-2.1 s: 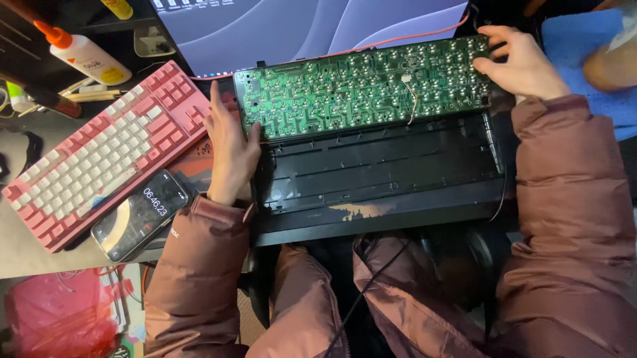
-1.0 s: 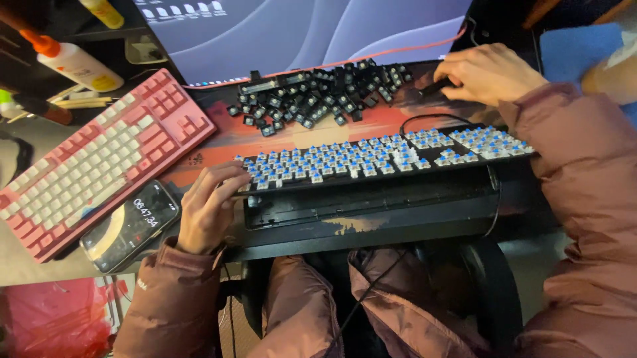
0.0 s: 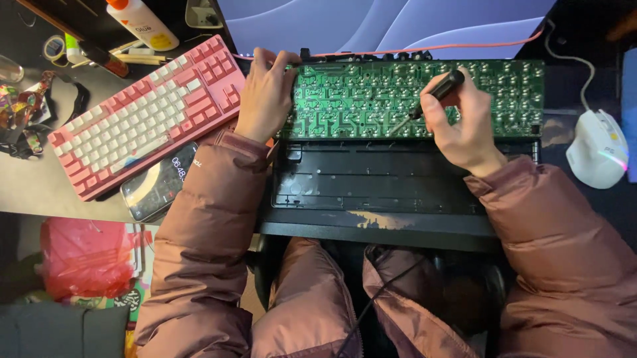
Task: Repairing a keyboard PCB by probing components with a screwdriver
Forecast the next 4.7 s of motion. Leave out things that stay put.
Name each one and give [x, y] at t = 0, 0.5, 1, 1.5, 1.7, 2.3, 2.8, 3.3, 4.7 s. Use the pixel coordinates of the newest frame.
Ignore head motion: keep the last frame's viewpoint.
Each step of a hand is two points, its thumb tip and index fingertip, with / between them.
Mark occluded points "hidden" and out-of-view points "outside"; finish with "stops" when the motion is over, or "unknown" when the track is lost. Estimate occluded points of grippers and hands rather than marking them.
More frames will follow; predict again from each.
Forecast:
left hand: [292, 70]/[295, 60] [322, 143]/[323, 116] [348, 168]/[354, 128] [345, 165]/[359, 151] [343, 177]/[359, 173] [330, 159]/[349, 139] [335, 151]/[340, 122] stops
right hand: [425, 96]/[426, 98] [434, 99]/[432, 95] [435, 97]/[444, 79] [444, 105]/[444, 83] [448, 98]/[431, 94] [451, 96]/[424, 84] [468, 95]/[430, 86] [449, 100]/[440, 89] [460, 92]/[433, 95]

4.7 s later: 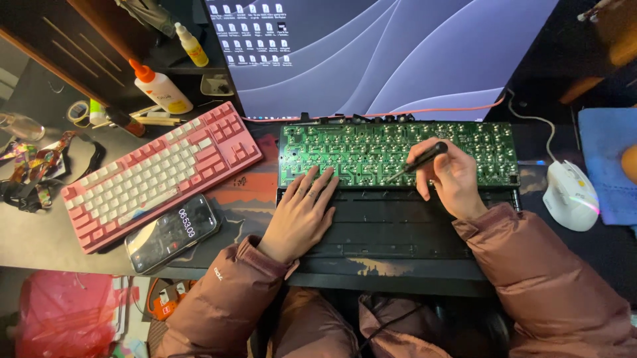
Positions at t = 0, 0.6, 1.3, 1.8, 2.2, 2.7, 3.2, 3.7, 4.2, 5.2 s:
right hand: [442, 153]/[419, 155] [446, 154]/[415, 142] [423, 168]/[422, 147] [426, 159]/[422, 144] [437, 152]/[412, 140] [441, 156]/[417, 141] [434, 160]/[425, 150] [432, 162]/[425, 152] [438, 155]/[415, 152] [439, 155]/[412, 145]

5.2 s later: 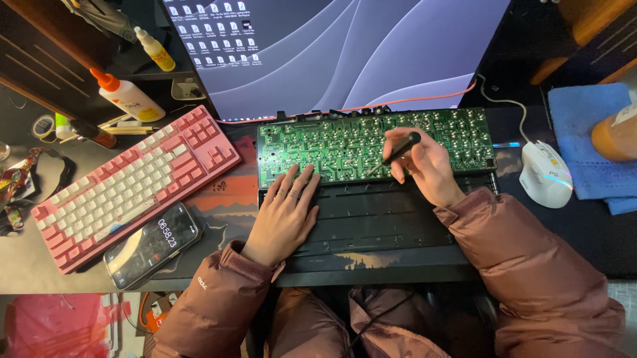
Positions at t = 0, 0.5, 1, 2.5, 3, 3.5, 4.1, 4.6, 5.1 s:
right hand: [415, 145]/[389, 136] [415, 143]/[393, 135] [422, 142]/[398, 135] [403, 152]/[395, 143] [403, 151]/[391, 145] [404, 147]/[388, 144] [412, 145]/[389, 138] stops

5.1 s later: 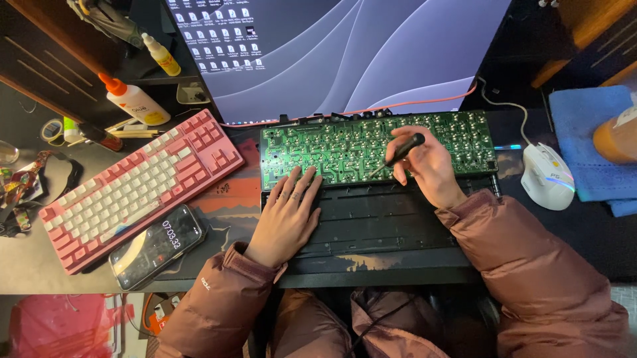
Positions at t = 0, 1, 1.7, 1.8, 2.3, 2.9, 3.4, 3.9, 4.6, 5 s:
black-handled screwdriver: [396, 156] [395, 156] [417, 145] [417, 144] [415, 146] [413, 144] [420, 143] [421, 147] [431, 149] [433, 146]
right hand: [411, 150]/[394, 135] [403, 151]/[396, 141] [427, 133]/[413, 130] [424, 133]/[410, 130] [418, 134]/[405, 129] [429, 133]/[411, 129] [448, 127]/[418, 125] [448, 131]/[416, 146] [461, 128]/[425, 159] [469, 129]/[426, 158]

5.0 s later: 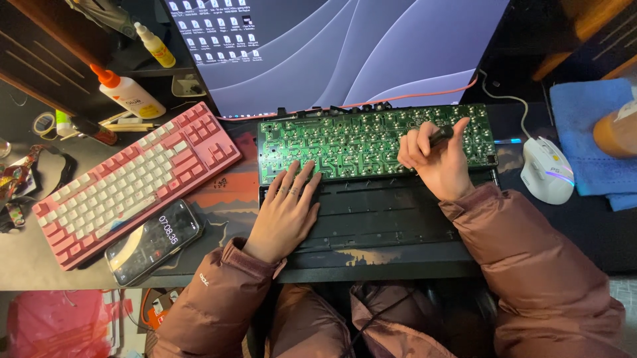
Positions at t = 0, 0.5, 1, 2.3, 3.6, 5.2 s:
black-handled screwdriver: [434, 140] [433, 140] [433, 137] [435, 141] [451, 131] [448, 134]
left hand: [317, 202]/[320, 176] [318, 201]/[321, 176] [317, 203]/[321, 176] [318, 202]/[322, 176] [318, 203]/[322, 175] [240, 347]/[271, 339]
right hand: [470, 122]/[427, 152] [467, 123]/[424, 153] [468, 121]/[424, 146] [469, 122]/[425, 148] [495, 109]/[457, 120] [477, 116]/[439, 122]

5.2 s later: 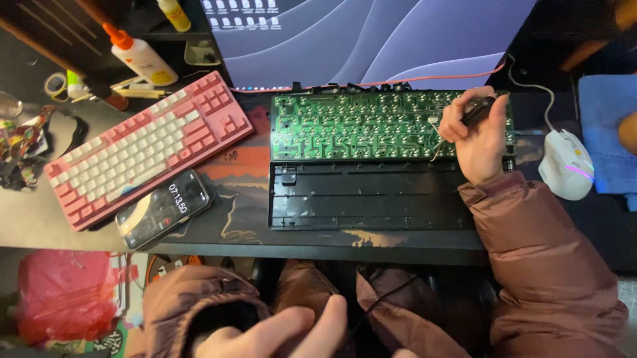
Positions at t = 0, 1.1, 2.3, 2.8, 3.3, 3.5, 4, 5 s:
left hand: [246, 314]/[277, 309] [433, 295]/[430, 274] [334, 265]/[329, 278] [368, 279]/[361, 278] [350, 300]/[352, 281] [367, 318]/[418, 315] [251, 237]/[261, 209] [311, 276]/[329, 297]
right hand: [500, 100]/[459, 106] [499, 101]/[472, 113] [491, 97]/[465, 104] [487, 99]/[460, 108] [482, 102]/[462, 107] [496, 97]/[458, 116] [496, 104]/[466, 105] [485, 101]/[457, 105]

